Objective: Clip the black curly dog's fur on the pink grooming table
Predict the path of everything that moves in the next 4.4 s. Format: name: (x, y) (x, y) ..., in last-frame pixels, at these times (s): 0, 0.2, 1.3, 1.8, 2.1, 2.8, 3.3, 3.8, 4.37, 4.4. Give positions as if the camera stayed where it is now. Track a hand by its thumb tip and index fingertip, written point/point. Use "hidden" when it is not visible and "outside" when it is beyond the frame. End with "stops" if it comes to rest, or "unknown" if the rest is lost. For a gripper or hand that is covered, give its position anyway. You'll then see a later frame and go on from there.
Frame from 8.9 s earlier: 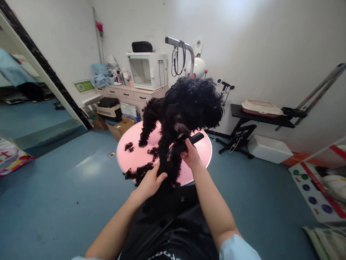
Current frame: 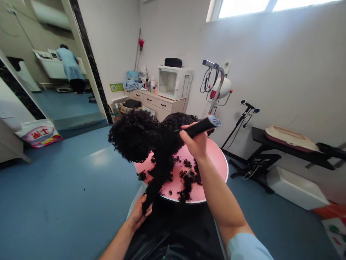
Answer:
black electric hair clipper: (198, 128) (186, 142) (185, 144) (172, 147) (193, 144) (192, 147) (206, 147) (197, 152) (194, 160) (193, 159)
black curly dog: (161, 141) (159, 140) (162, 136) (162, 133) (160, 132) (160, 132) (161, 131) (159, 131) (160, 134) (160, 134)
left hand: (150, 194)/(149, 201) (148, 194)/(146, 200) (147, 189)/(145, 198) (146, 188)/(146, 196) (147, 190)/(145, 197) (146, 192)/(142, 198) stops
right hand: (182, 134)/(185, 130) (175, 146)/(177, 142) (174, 147)/(178, 143) (159, 157)/(166, 150) (179, 147)/(185, 142) (181, 149)/(188, 143) (188, 146)/(195, 142) (180, 154)/(186, 147) (178, 164)/(181, 157) (179, 162)/(182, 156)

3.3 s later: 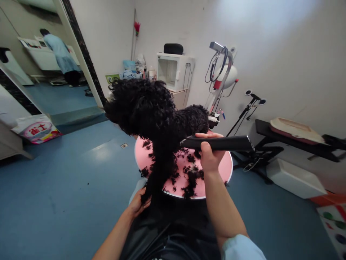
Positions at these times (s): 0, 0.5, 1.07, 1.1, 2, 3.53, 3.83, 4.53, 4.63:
black electric hair clipper: (216, 144) (206, 150) (201, 158) (200, 156) (182, 169) (180, 175) (182, 170) (207, 122) (214, 121)
black curly dog: (162, 125) (161, 125) (162, 128) (162, 128) (161, 123) (162, 121) (163, 124) (170, 126) (170, 127)
left hand: (149, 188)/(147, 194) (149, 188)/(146, 195) (149, 189)/(147, 196) (150, 189)/(147, 196) (153, 192)/(150, 197) (154, 186)/(153, 192) (150, 177)/(150, 178) (189, 149)/(186, 144) (188, 152)/(186, 149)
right hand: (195, 142)/(202, 137) (186, 152)/(192, 144) (184, 161)/(187, 154) (184, 160)/(188, 153) (179, 169)/(182, 164) (173, 175)/(175, 171) (177, 172)/(179, 166) (197, 130)/(198, 123) (202, 129)/(205, 120)

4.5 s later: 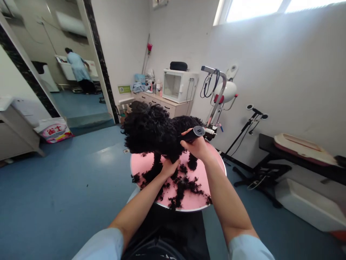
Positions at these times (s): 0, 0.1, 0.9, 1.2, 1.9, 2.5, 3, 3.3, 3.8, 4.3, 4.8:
black electric hair clipper: (192, 135) (198, 135) (184, 138) (195, 142) (172, 152) (173, 152) (182, 155) (172, 163) (160, 169) (167, 174) (165, 172)
black curly dog: (164, 136) (163, 137) (155, 139) (153, 138) (153, 141) (152, 140) (153, 139) stops
left hand: (179, 160)/(177, 155) (177, 163)/(177, 159) (146, 179)/(144, 183) (143, 179)/(141, 182) (140, 183)/(138, 185) (135, 185)/(128, 189) (133, 184)/(126, 188) (130, 184)/(122, 188) (128, 187)/(119, 191) (130, 187)/(121, 193) (127, 188)/(118, 197)
right hand: (183, 142)/(184, 136) (187, 141)/(190, 134) (170, 141)/(174, 138) (182, 141)/(188, 138) (162, 153)/(165, 148) (160, 154)/(164, 149) (169, 154)/(175, 147) (159, 165)/(161, 158) (155, 177)/(156, 170) (156, 172)/(158, 165) (158, 170)/(161, 164)

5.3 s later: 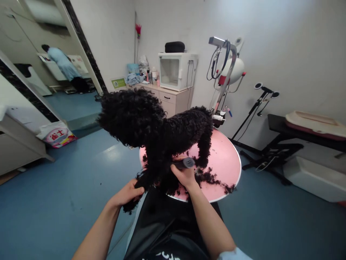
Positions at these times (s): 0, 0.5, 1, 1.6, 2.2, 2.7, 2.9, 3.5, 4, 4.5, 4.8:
black electric hair clipper: (183, 165) (184, 155) (186, 159) (187, 168) (194, 163) (181, 167) (185, 167) (175, 171) (174, 175) (175, 177) (223, 164)
left hand: (143, 188)/(137, 197) (145, 190)/(147, 193) (148, 188)/(150, 191) (152, 184)/(149, 193) (151, 180)/(154, 193) (149, 177)/(152, 193) (150, 179)/(153, 195) (150, 187)/(155, 207) (150, 190)/(154, 208) (146, 188)/(144, 204) (151, 165)/(149, 159)
right hand: (173, 162)/(176, 159) (180, 158)/(180, 151) (178, 166)/(179, 156) (183, 166)/(187, 161) (189, 164)/(191, 159) (178, 172)/(179, 165) (183, 168)/(182, 163) (176, 172)/(175, 167) (172, 176)/(173, 171) (177, 167)/(175, 171) (223, 159)/(221, 160)

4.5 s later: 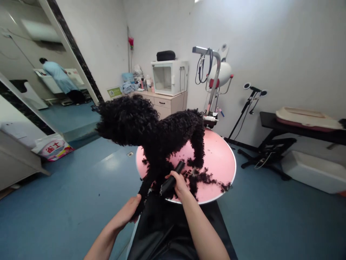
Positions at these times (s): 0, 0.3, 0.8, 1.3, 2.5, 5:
black electric hair clipper: (172, 179) (217, 163) (210, 106) (205, 111) (192, 131) (233, 107)
black curly dog: (158, 137) (158, 135) (163, 136) (165, 139) (167, 133) (178, 128)
left hand: (143, 192)/(142, 209) (146, 169)/(144, 163) (190, 111)/(178, 116) (188, 117)/(176, 118) (178, 112)/(173, 115) (198, 148)/(200, 147)
right hand: (173, 169)/(172, 174) (216, 158)/(215, 159) (199, 112)/(204, 106) (192, 120)/(193, 116) (182, 133)/(183, 126) (214, 120)/(217, 118)

